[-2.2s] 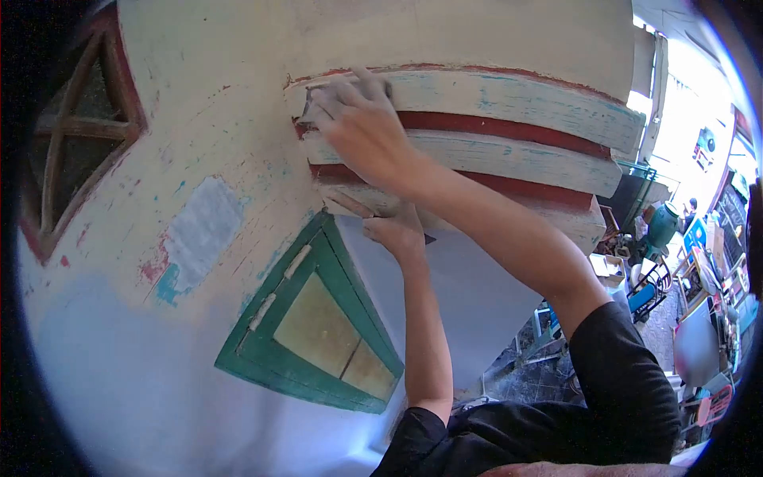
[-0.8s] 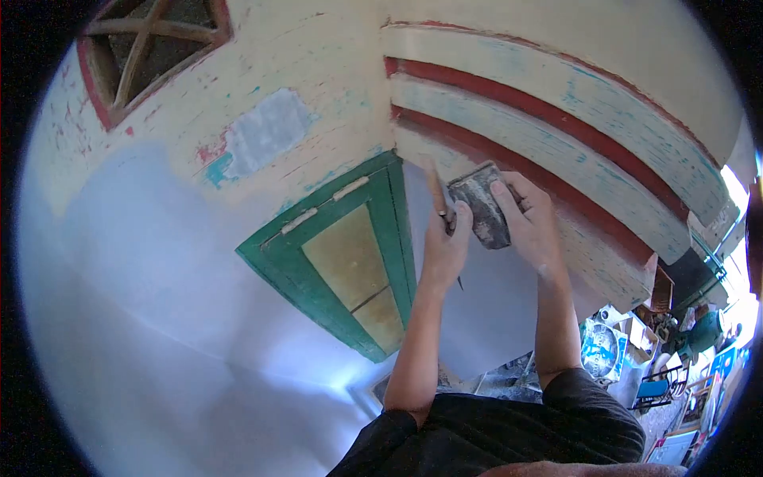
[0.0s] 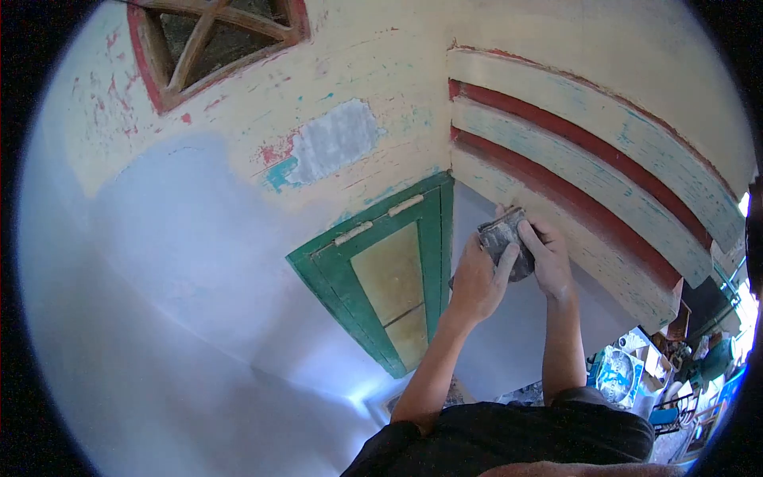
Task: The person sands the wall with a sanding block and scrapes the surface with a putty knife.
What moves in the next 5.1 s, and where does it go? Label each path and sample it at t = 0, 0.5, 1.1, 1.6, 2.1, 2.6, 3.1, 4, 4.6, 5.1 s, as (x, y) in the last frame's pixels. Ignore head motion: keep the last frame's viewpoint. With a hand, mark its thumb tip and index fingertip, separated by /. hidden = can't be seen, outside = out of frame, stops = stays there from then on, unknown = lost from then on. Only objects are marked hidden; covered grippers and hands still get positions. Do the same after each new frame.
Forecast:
dark gray sanding block: (505, 243) (507, 242) (466, 115) (486, 81) (496, 88) (487, 71) (500, 89) (476, 63) (509, 91) (505, 80)
wooden-handled putty knife: (498, 215) (538, 236) (592, 269) (604, 257) (594, 249) stops
left hand: (516, 247)/(506, 233) (513, 243)/(508, 230) (477, 125)/(469, 115) (499, 80)/(488, 81) (501, 94)/(497, 86) (491, 86)/(493, 73) (502, 94)/(502, 84) (479, 79)/(481, 65) (508, 98)/(509, 85) (507, 87)/(504, 77)
right hand: (520, 225)/(509, 220) (519, 224)/(512, 221) (607, 242)/(610, 230) (619, 235)/(633, 212) (597, 219)/(602, 189) (601, 217)/(609, 190) (604, 216)/(610, 190) (606, 213)/(613, 188) (614, 214)/(618, 186) (614, 213)/(618, 186)

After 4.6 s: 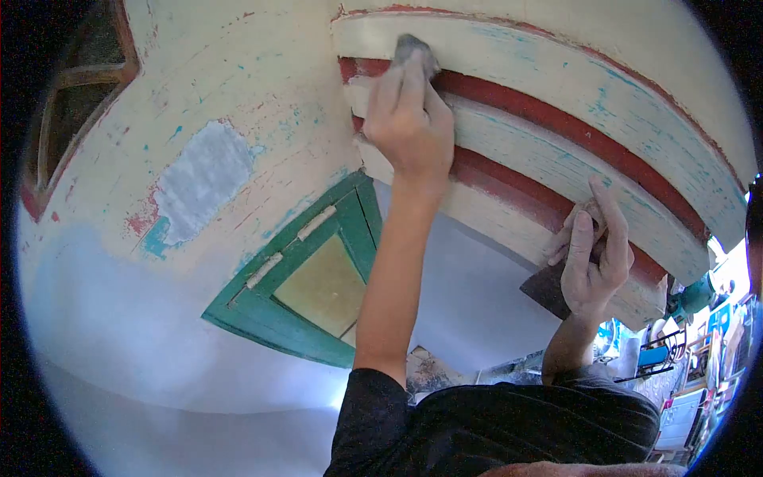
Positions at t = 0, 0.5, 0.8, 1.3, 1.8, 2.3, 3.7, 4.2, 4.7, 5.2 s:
dark gray sanding block: (415, 57) (407, 42) (426, 58) (409, 42) (377, 26) (401, 22) (485, 69) (407, 38) (356, 28) (348, 22)
wooden-handled putty knife: (560, 272) (560, 272) (558, 276) (564, 277) (567, 277) (564, 280) (561, 283) (565, 290) (566, 286) (573, 283)
left hand: (416, 67)/(414, 49) (412, 52)/(406, 39) (432, 63)/(426, 48) (411, 53)/(407, 37) (383, 39)/(378, 26) (412, 45)/(415, 25) (486, 88)/(498, 63) (410, 58)/(408, 32) (376, 40)/(370, 19) (359, 36)/(354, 14)

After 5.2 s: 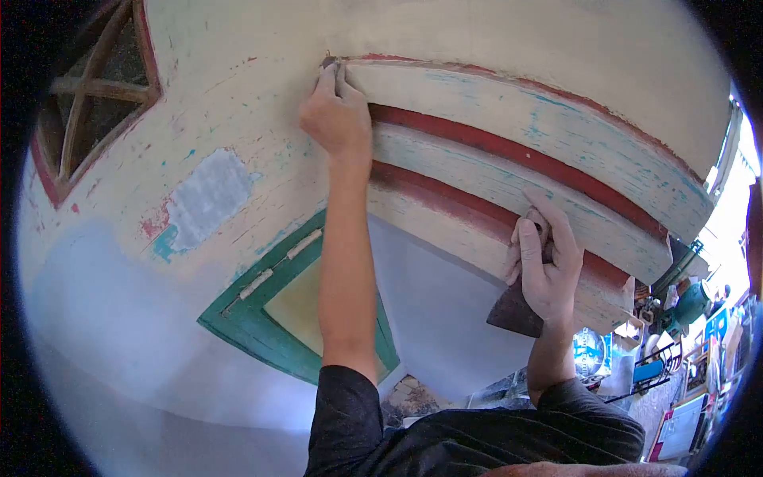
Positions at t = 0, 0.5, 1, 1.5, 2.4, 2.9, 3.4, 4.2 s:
dark gray sanding block: (333, 69) (357, 79) (468, 97) (508, 139) (430, 295) (434, 344) (426, 345) (425, 316)
wooden-handled putty knife: (522, 286) (520, 286) (519, 287) (521, 284) (500, 340) (479, 375) (455, 379) (424, 373)
left hand: (341, 81)/(338, 62) (372, 89)/(368, 67) (466, 125)/(474, 92) (506, 156)/(524, 129) (407, 275)/(418, 265) (431, 334)/(432, 331) (446, 373)/(438, 359) (428, 375)/(430, 365)
right hand: (527, 228)/(525, 195) (529, 225)/(530, 195) (539, 227)/(540, 196) (535, 223)/(537, 192) (501, 290)/(506, 253) (442, 339)/(447, 325) (427, 340)/(434, 329) (422, 323)/(433, 314)

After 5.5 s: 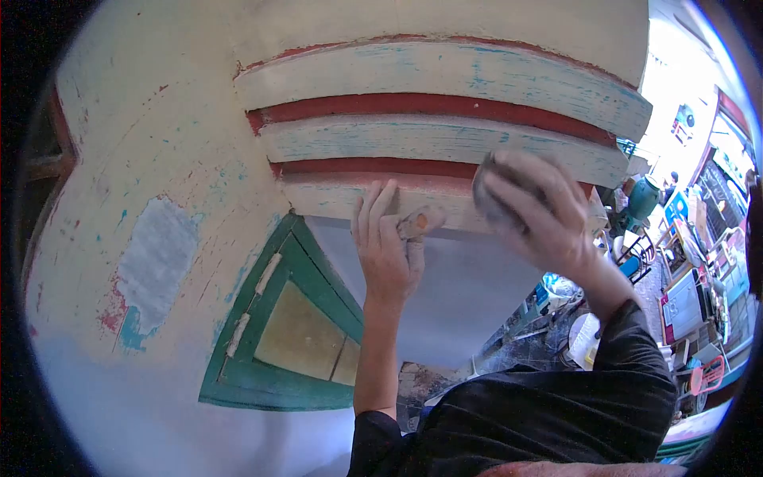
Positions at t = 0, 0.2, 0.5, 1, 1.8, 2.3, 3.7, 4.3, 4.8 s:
dark gray sanding block: (507, 197) (508, 108) (485, 89) (468, 80) (437, 67) (432, 61) (468, 68) (522, 84) (534, 84)
wooden-handled putty knife: (403, 227) (423, 224) stops
left hand: (414, 218)/(403, 214) (439, 216)/(428, 213) stops
right hand: (493, 219)/(495, 185) (515, 133)/(496, 109) (487, 111)/(473, 86) (468, 100)/(451, 75) (440, 87)/(419, 68) (434, 81)/(418, 63) (470, 91)/(463, 75) (510, 103)/(492, 80) (516, 98)/(505, 83)

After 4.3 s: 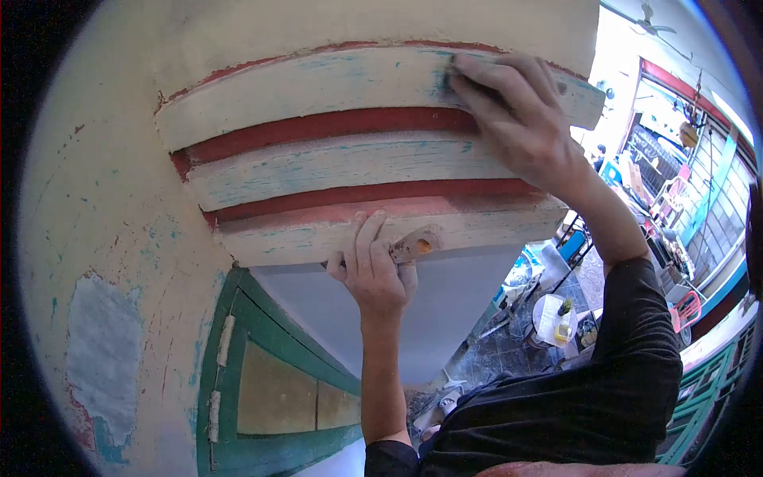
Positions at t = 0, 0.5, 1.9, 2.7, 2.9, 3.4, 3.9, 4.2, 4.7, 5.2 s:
dark gray sanding block: (486, 87) (499, 86) (419, 59) (412, 74) (420, 72) (414, 89) (384, 89) (271, 81) (436, 87) (204, 110)
right hand: (474, 109)/(455, 85) (479, 103)/(470, 88) (411, 79)/(396, 63) (406, 93)/(392, 77) (419, 94)/(405, 77) (418, 107)/(412, 98) (386, 120)/(377, 108) (249, 142)/(266, 133) (437, 104)/(434, 95) (201, 139)/(203, 125)

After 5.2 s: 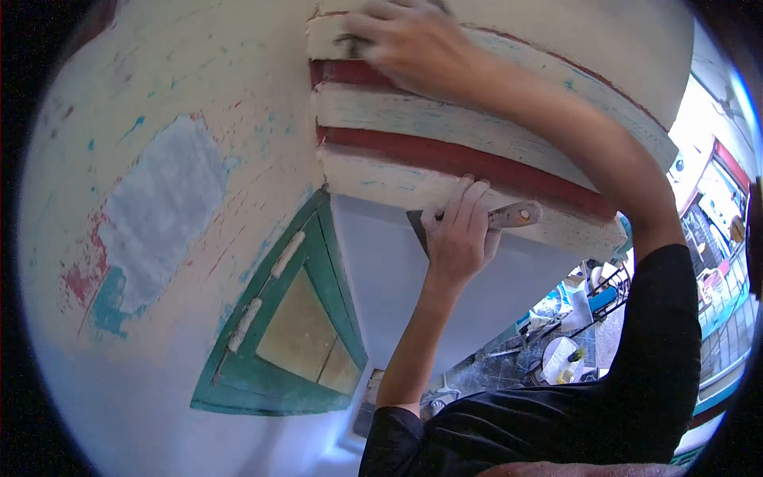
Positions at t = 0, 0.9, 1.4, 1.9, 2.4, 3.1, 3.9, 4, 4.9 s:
dark gray sanding block: (376, 33) (335, 55) (320, 63) hidden hidden (350, 27) (420, 40) (384, 30) (371, 21)
right hand: (364, 55)/(368, 46) (324, 67)/(333, 56) (326, 76)/(336, 63) (326, 48)/(337, 40) (329, 43)/(337, 34) (328, 68)/(333, 65) (431, 69)/(412, 51) (398, 55)/(363, 38) (396, 47)/(390, 37)

